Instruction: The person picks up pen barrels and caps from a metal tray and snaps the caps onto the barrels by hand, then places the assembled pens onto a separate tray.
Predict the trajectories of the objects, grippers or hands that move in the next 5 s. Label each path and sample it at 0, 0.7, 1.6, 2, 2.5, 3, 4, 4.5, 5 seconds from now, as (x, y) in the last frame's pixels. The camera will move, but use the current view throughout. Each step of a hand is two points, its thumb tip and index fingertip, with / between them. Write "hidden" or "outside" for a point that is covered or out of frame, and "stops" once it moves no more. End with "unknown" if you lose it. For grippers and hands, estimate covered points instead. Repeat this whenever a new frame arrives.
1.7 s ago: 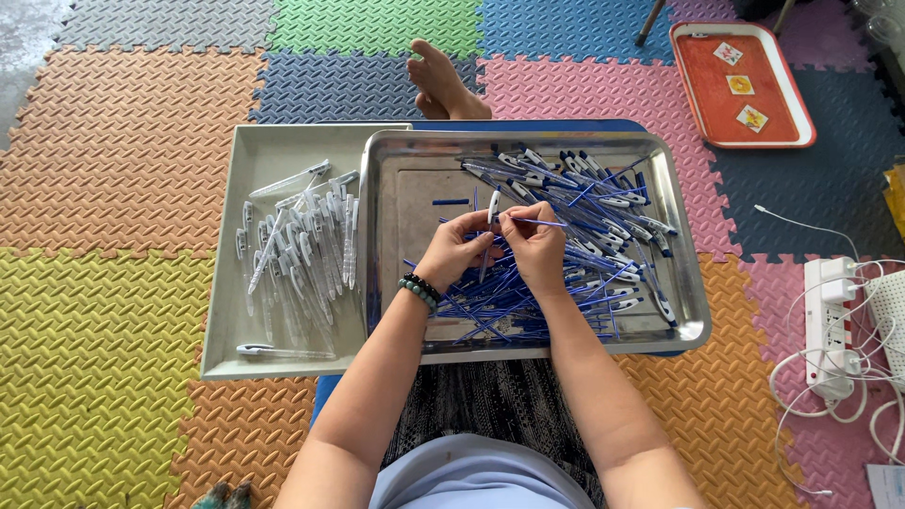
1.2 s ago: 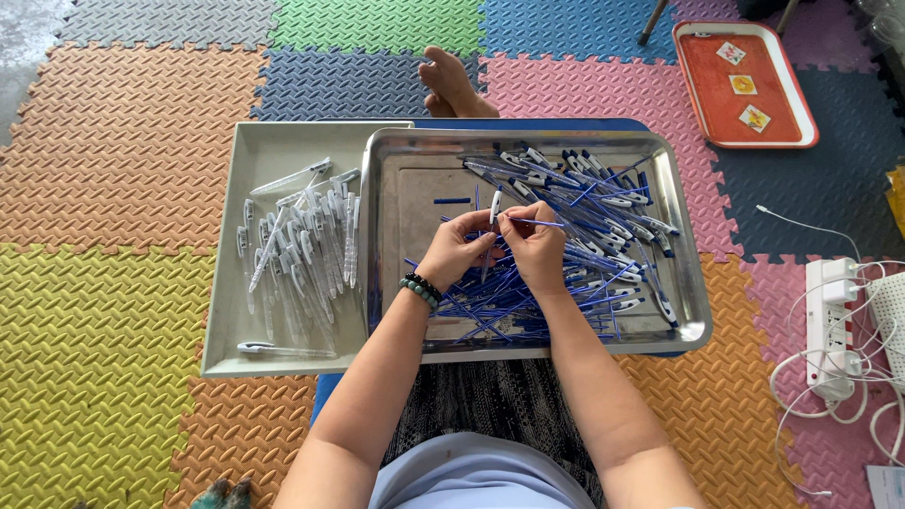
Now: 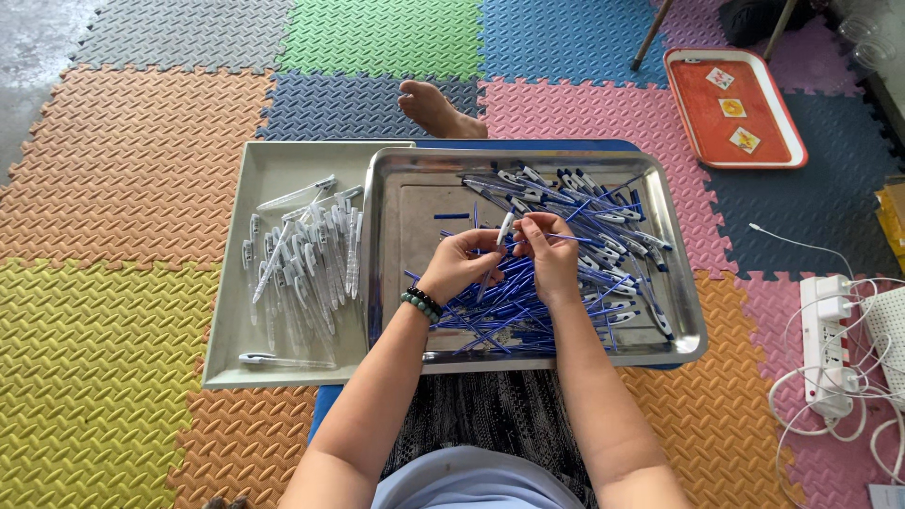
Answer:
clear pen with white clip: (498, 246) (498, 250) (499, 247) (501, 243) (497, 246) (497, 247) (477, 264) (475, 263) (476, 255)
thin blue ink refill: (561, 238) (567, 238) (562, 234) (564, 235) (568, 237) (572, 234) (564, 225) (552, 234) (534, 232)
left hand: (501, 256)/(504, 234) (493, 263)/(506, 245) (499, 249)/(505, 239) (500, 248)/(505, 229) (498, 251)/(502, 235) (495, 254)/(502, 234) (479, 254)/(492, 222) (495, 249)/(495, 230) (484, 254)/(499, 230)
right hand: (524, 217)/(527, 218) (528, 219)/(525, 227) (527, 220)/(517, 220) (530, 217)/(519, 215) (529, 216)/(522, 221) (545, 214)/(535, 212) (515, 222)/(501, 232) (515, 222)/(502, 231) (580, 210)/(558, 220)

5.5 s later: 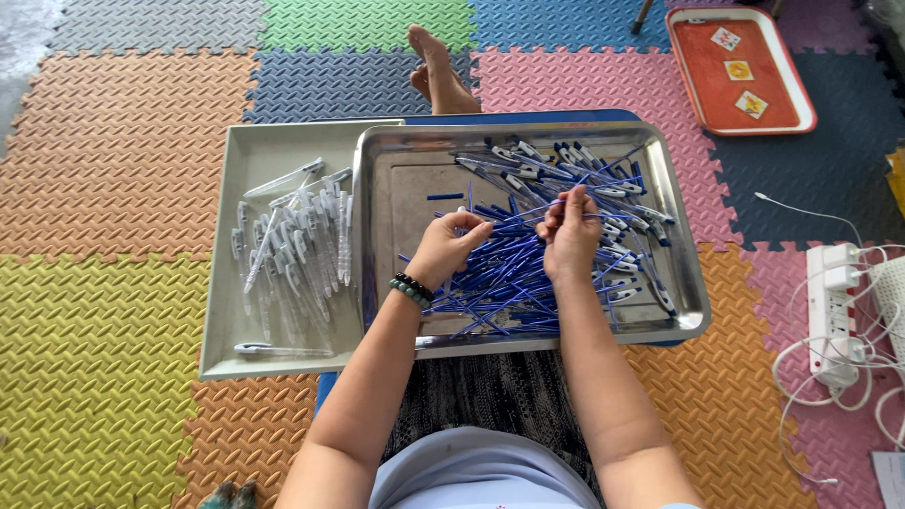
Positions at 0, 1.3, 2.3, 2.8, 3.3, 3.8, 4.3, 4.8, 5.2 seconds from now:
thin blue ink refill: hidden hidden hidden hidden hidden hidden (528, 197) (520, 205) (553, 203)
left hand: (492, 227)/(488, 227) (521, 266)/(518, 217) outside/(423, 490) unknown
right hand: (584, 187)/(561, 198) (584, 189)/(583, 182) (509, 212)/(512, 213) (510, 216)/(519, 217) (501, 214)/(509, 213) (497, 202)/(503, 205) (494, 202)/(502, 200) (487, 209)/(495, 206) (520, 217)/(521, 221)

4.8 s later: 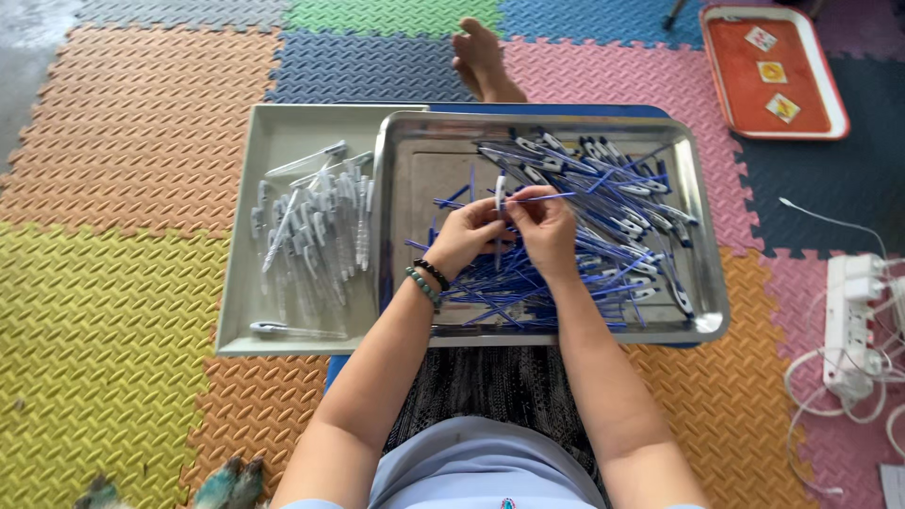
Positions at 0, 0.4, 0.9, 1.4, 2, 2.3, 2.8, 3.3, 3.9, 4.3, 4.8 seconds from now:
clear pen with white and blue clip: (499, 222) (496, 218) (497, 220) (496, 222) (495, 217) (495, 230) (496, 222) (494, 225) (497, 228) (490, 226) (478, 217)
thin blue ink refill: (543, 198) (576, 198) (627, 235) (628, 230) (541, 186) (545, 202) (546, 200) (544, 204) (545, 207) (536, 198) hidden
left hand: (507, 223)/(507, 197) (499, 220)/(503, 197) (499, 223)/(503, 199) (498, 221)/(502, 198) (499, 224)/(500, 194) (501, 223)/(501, 193) (501, 227)/(503, 194) (500, 229)/(503, 197) (500, 230)/(502, 199) (494, 224)/(496, 200) (486, 193)/(487, 212)
right hand: (508, 200)/(517, 198) (542, 210)/(542, 215) (609, 244)/(609, 249) (604, 239)/(603, 242) (519, 191)/(515, 194) (525, 193)/(520, 194) (506, 206)/(511, 204) (506, 206)/(512, 204) (507, 207)/(514, 205) (524, 194)/(520, 197) (566, 187)/(560, 180)

